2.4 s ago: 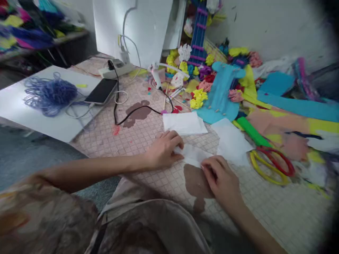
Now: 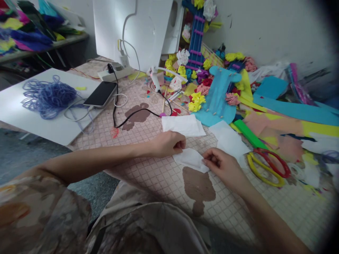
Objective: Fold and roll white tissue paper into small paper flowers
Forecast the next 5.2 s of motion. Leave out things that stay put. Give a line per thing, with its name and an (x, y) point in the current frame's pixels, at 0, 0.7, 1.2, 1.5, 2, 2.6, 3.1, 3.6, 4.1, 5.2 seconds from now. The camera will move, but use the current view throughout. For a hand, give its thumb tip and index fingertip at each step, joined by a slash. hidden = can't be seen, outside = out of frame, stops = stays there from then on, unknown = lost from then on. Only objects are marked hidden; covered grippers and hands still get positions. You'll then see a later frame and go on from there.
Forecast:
left hand: (179, 151)/(182, 151) (183, 151)/(182, 154) (183, 151)/(185, 153) (182, 152)/(183, 153) (182, 155)/(179, 155) (178, 161)/(177, 164) (178, 161)/(176, 161) (176, 160)/(183, 162) (181, 164)/(182, 157) (179, 158)/(182, 157)
right hand: (205, 160)/(204, 160) (209, 165)/(200, 163) (209, 165)/(200, 163) (210, 165)/(200, 162) (209, 165)/(201, 163) (212, 169)/(201, 162) (207, 168)/(191, 160) (210, 172)/(203, 158) (206, 172)/(204, 173) (204, 168)/(202, 167)

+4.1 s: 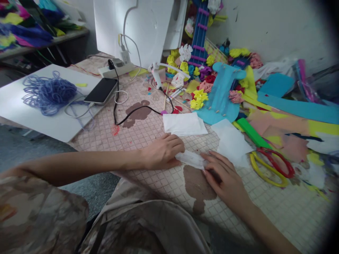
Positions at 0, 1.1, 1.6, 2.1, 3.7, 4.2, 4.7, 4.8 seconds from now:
left hand: (182, 162)/(183, 155) (179, 156)/(184, 155) stops
right hand: (207, 171)/(205, 172) (206, 167)/(204, 166) (204, 164)/(203, 163) (200, 162)/(204, 160) (208, 172)/(198, 168) (210, 160)/(205, 162) (206, 158)/(205, 160) (206, 157)/(206, 160)

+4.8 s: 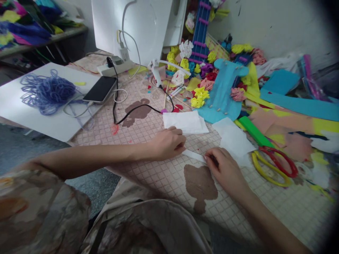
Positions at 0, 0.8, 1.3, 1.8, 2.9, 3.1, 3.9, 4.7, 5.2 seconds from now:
white tissue paper strip: (194, 155) (193, 154) (194, 152) (202, 139) (205, 134) (205, 136) (208, 136) (205, 136) (207, 141)
left hand: (183, 147)/(179, 149) (180, 146)/(180, 147) (179, 145)/(181, 146) (198, 146)/(195, 145) (202, 137)/(200, 140) (202, 139)/(200, 143) (205, 139)/(197, 144) (205, 139)/(197, 142) (206, 144)/(197, 146)
right hand: (207, 157)/(207, 160) (207, 157)/(207, 159) (210, 154)/(205, 152) (208, 142)/(204, 146) (219, 129)/(210, 129) (217, 129)/(206, 130) (219, 132)/(216, 133) (221, 132)/(217, 134) (250, 127)/(253, 125)

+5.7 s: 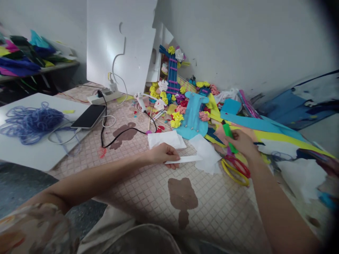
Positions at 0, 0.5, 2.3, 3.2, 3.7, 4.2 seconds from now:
white tissue paper strip: (185, 159) (206, 154) hidden hidden hidden hidden
green utility knife: (226, 152) (237, 160) (276, 161) (259, 163) stops
left hand: (184, 161)/(179, 163) (206, 155)/(200, 158) (224, 156)/(225, 154) (186, 148)/(188, 149) (183, 148)/(185, 149) (185, 151)/(186, 153)

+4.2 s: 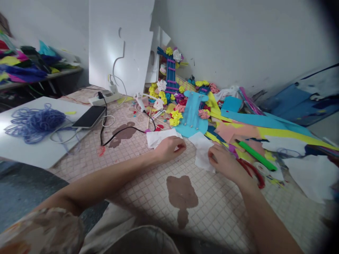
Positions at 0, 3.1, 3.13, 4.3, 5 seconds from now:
white tissue paper sheet: (202, 148) (206, 159) (207, 159) (176, 157) (179, 161)
left hand: (184, 148)/(185, 150) (212, 153)/(210, 153) (210, 153)/(208, 152) (171, 170)/(173, 173) (175, 169)/(176, 170)
right hand: (213, 157)/(211, 159) (222, 141)/(220, 142) (222, 141)/(220, 142) (190, 172)/(185, 174) (189, 174)/(186, 176)

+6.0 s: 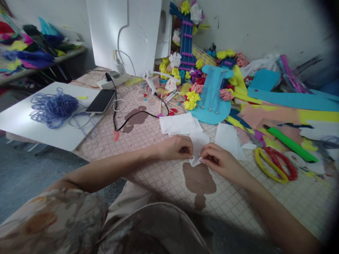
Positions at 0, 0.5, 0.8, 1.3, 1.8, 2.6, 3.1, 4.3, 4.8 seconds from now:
left hand: (193, 159)/(191, 158) (193, 157)/(191, 157) (193, 157)/(191, 156) (194, 161)/(194, 162) (194, 159)/(193, 160) (193, 156)/(196, 154) (193, 155)/(197, 153) (190, 163)/(193, 156) (184, 149)/(189, 148)
right hand: (202, 160)/(203, 163) (202, 159)/(204, 163) (201, 160)/(203, 162) (205, 165)/(203, 167) (205, 162)/(204, 165) (201, 158)/(202, 161) (201, 158)/(202, 161) (198, 161)/(200, 161) (193, 164)/(199, 159)

